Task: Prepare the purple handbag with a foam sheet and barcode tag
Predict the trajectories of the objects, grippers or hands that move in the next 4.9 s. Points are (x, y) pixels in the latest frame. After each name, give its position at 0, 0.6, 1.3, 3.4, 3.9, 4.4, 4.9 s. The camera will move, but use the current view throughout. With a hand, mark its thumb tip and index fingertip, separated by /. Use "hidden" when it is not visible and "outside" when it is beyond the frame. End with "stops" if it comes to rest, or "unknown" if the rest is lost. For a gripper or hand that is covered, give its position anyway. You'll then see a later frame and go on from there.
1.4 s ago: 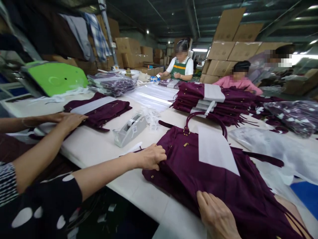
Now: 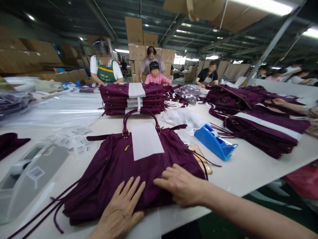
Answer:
white foam sheet: (146, 141) (146, 141) (146, 141) (139, 162) (143, 168) stops
right hand: (170, 197)/(160, 189) (184, 180)/(182, 182) (199, 192)/(185, 178) (148, 162)/(141, 164) (153, 174)/(145, 175) (155, 179)/(146, 179) (158, 197)/(146, 194)

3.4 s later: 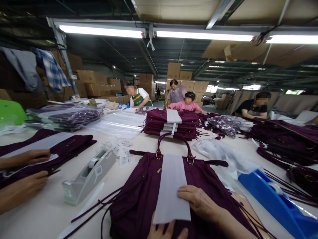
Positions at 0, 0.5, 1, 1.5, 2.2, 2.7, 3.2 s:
white foam sheet: (172, 189) (177, 199) (181, 202) (179, 201) (178, 210) (178, 213) (177, 202)
right hand: (183, 194)/(176, 193) (190, 212)/(179, 209) (191, 221)/(179, 215) outside/(182, 236) outside outside (182, 212)/(186, 227)

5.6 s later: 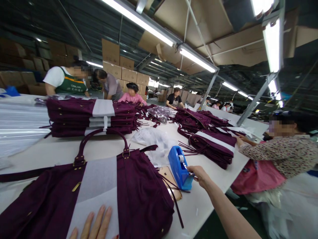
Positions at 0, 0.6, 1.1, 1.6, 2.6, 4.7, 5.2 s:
piece of clear tape: hidden (194, 183) (188, 187) (100, 198) (107, 187) hidden hidden
right hand: (187, 166)/(188, 169) (195, 181)/(194, 184) (188, 198)/(188, 196) (104, 199)/(107, 203) (117, 181)/(115, 176) (189, 164)/(189, 166) (194, 187)/(194, 192)

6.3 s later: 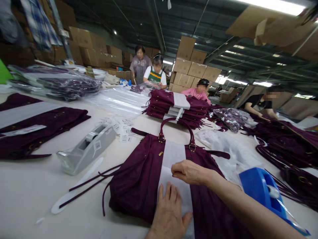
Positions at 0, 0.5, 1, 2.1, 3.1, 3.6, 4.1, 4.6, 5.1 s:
purple handbag: (175, 185) (175, 185) (175, 185) (175, 185) (175, 187) (163, 180) (164, 182) (163, 178) (168, 171)
left hand: (190, 212)/(179, 189) (193, 215)/(179, 188) (192, 213)/(179, 189) (176, 209)/(174, 189) (121, 185)/(126, 182) (119, 201)/(122, 183) (128, 205)/(135, 190) (126, 192)/(137, 183) (151, 174)/(155, 158)
right hand: (175, 176)/(174, 179) (169, 170)/(169, 171) (175, 162)/(176, 157) (199, 200)/(194, 186) (133, 171)/(134, 163) (135, 167)/(138, 162) (138, 167)/(141, 161) (139, 171)/(143, 165) (136, 174)/(141, 165)

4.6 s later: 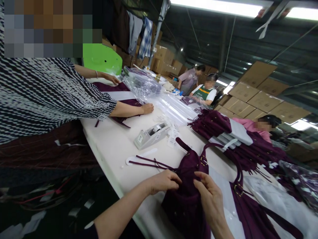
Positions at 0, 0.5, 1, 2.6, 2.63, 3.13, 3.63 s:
purple handbag: (219, 202) (218, 199) (223, 197) (221, 203) (221, 205) (223, 210) (221, 207)
left hand: (178, 189)/(185, 187) (192, 187)/(198, 175) (191, 171)/(193, 162) unknown
right hand: (195, 179)/(195, 175) (193, 181)/(193, 174) (192, 182)/(197, 172) (190, 193)/(191, 183) (189, 196)/(192, 186) (176, 202)/(186, 188) (168, 203)/(171, 186)

